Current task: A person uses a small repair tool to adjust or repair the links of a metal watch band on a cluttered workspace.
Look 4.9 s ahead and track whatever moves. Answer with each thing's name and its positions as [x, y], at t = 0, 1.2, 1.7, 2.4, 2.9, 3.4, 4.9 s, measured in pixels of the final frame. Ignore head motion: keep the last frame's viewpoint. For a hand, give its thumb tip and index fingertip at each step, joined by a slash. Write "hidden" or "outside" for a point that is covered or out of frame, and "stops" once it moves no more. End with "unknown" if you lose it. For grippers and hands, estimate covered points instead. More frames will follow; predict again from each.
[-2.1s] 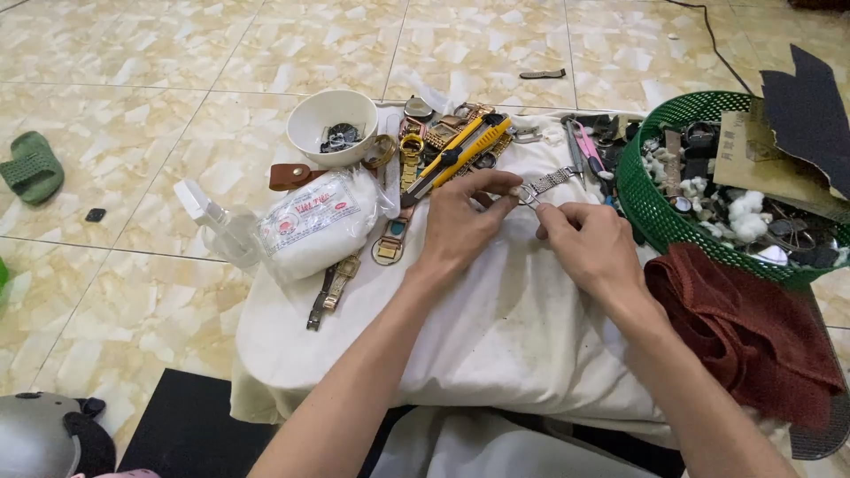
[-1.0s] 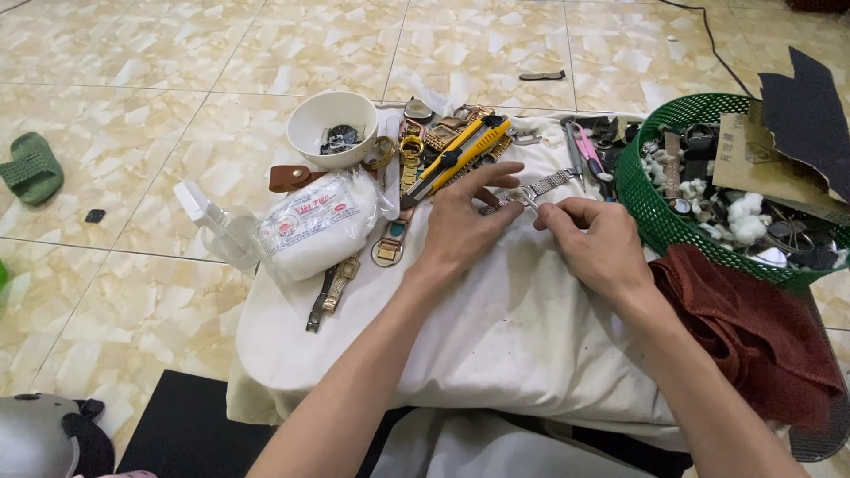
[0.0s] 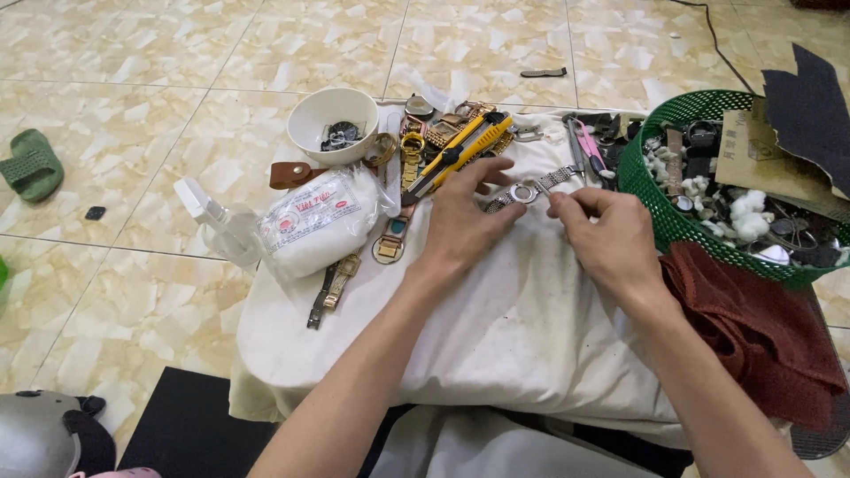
metal tweezers: [546, 193] [544, 201] [532, 193] [528, 196] [536, 209] [548, 193] [532, 213]
left hand: [525, 206]/[514, 171] [510, 206]/[510, 204] [510, 207]/[510, 205] [510, 204]/[506, 205] [510, 205]/[504, 205] [514, 200]/[519, 176] [478, 193]/[497, 209]
right hand: [557, 201]/[550, 215] [566, 208]/[563, 210] [540, 198]/[538, 204] [537, 201]/[535, 206] [551, 215]/[550, 218] [560, 204]/[556, 200] [541, 218]/[537, 214]

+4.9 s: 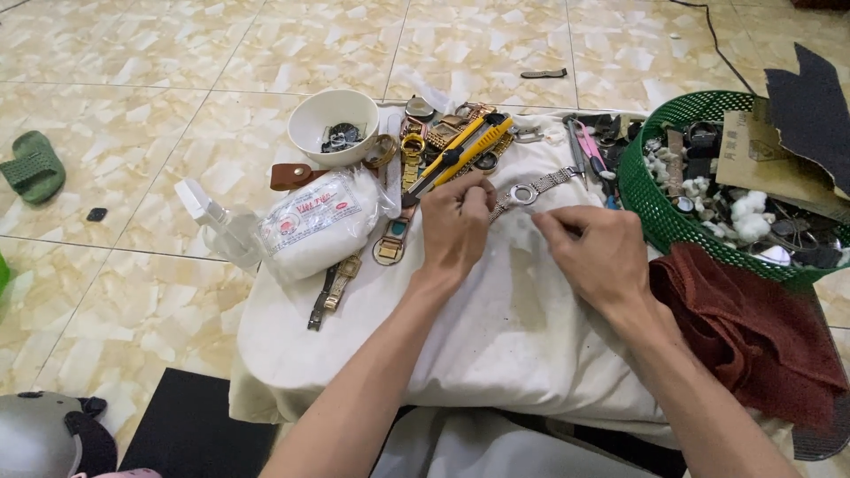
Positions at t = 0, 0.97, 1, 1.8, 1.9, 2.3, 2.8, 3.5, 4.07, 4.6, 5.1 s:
silver metal-band watch: [522, 194] [523, 192] [523, 192] [520, 190] [520, 192] [518, 192] [518, 192] [524, 176] [524, 178] [520, 181] [517, 178]
metal tweezers: [533, 214] [545, 207] [538, 209] [542, 206] [551, 206] [547, 190] [553, 188] [553, 190] [550, 188] [538, 193] [531, 197]
left hand: [478, 195]/[498, 210] [506, 188]/[506, 198] [506, 188]/[506, 198] [497, 181]/[502, 193] [497, 180]/[501, 193] [534, 202]/[509, 184] [530, 204]/[512, 183] [508, 179]/[505, 181] [512, 191]/[510, 186] [511, 194]/[513, 188] [505, 196]/[510, 184]
right hand: [542, 219]/[538, 215] [548, 215]/[548, 213] [542, 217]/[543, 214] [561, 206]/[560, 208] [562, 204]/[561, 206] [550, 192]/[552, 194] [557, 192]/[560, 194] [566, 195]/[562, 196] [555, 195]/[554, 190] [542, 200]/[542, 195] [536, 203]/[535, 201]

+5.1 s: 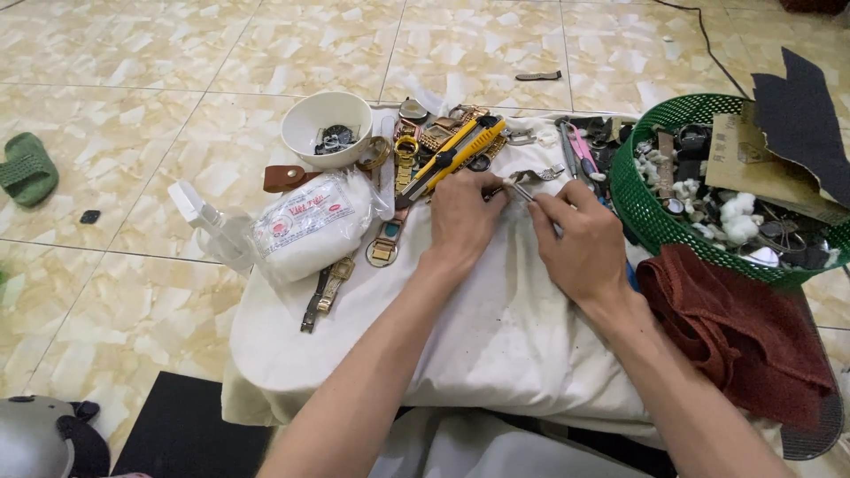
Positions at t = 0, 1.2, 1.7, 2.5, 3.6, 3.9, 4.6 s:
metal tweezers: [529, 198] [551, 189] [547, 189] [544, 188] [541, 190] [535, 193] [542, 214]
right hand: [533, 204]/[532, 202] [557, 195]/[556, 191] [554, 194]/[552, 191] [550, 193]/[547, 190] [546, 195]/[544, 193] [539, 201]/[538, 196] [537, 220]/[548, 211]

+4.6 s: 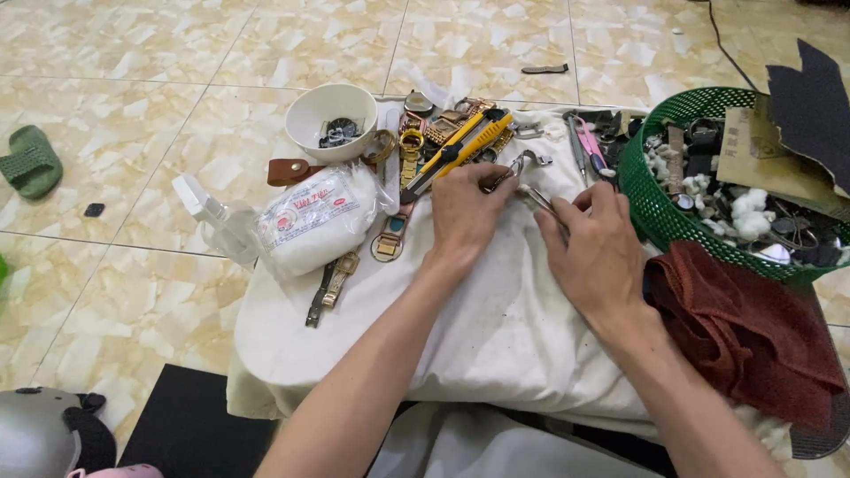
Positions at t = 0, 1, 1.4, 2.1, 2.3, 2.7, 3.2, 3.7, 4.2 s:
silver metal-band watch: [518, 163] [473, 141] [478, 146] [486, 152] [500, 166] [519, 181] stops
metal tweezers: [547, 207] [507, 197] [548, 209] stops
small black sandpaper piece: hidden hidden hidden [576, 112] [587, 109] [548, 163] [560, 167] stops
left hand: [512, 182]/[509, 173] [477, 158]/[469, 151] [483, 160]/[474, 153] [489, 166]/[484, 158] [500, 175]/[499, 168] [518, 191]/[521, 182] stops
right hand: [540, 213]/[552, 204] [502, 240]/[503, 201] [540, 174]/[551, 163] [561, 126]/[574, 130] [578, 131]/[583, 123] [555, 182]/[567, 144] [562, 181]/[554, 155] [549, 170]/[556, 149] [556, 173]/[569, 158]

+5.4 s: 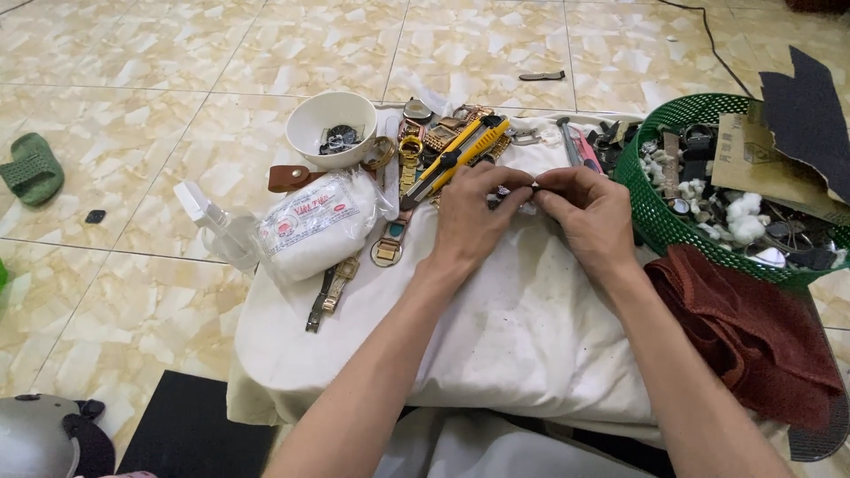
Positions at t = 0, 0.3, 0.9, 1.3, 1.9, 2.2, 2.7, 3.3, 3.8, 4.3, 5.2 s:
silver metal-band watch: [501, 194] [497, 195] [501, 191] [481, 201] [481, 201] [516, 196] [516, 196] [518, 190] [520, 197] [520, 201] [527, 206]
small black sandpaper piece: [535, 186] [533, 187] [545, 172] [544, 176] [542, 180] [540, 185] [541, 182] [544, 175] [535, 179] [540, 181] [531, 190]
left hand: [527, 191]/[531, 180] [529, 192]/[530, 185] [545, 173]/[543, 171] [600, 142]/[594, 153] [504, 166]/[523, 161] [488, 187]/[492, 184] [488, 194]/[503, 191] [521, 197]/[516, 194] [528, 207]/[521, 205] [534, 207]/[523, 202] [528, 210]/[522, 209]
right hand: [540, 200]/[538, 181] [538, 200]/[533, 186] [550, 181]/[552, 172] [552, 193]/[551, 199] [554, 187]/[551, 178] [548, 197]/[546, 181] [552, 188]/[548, 175] [549, 185]/[554, 176] [539, 191]/[544, 182] [545, 191]/[547, 177] [538, 198]/[541, 185]

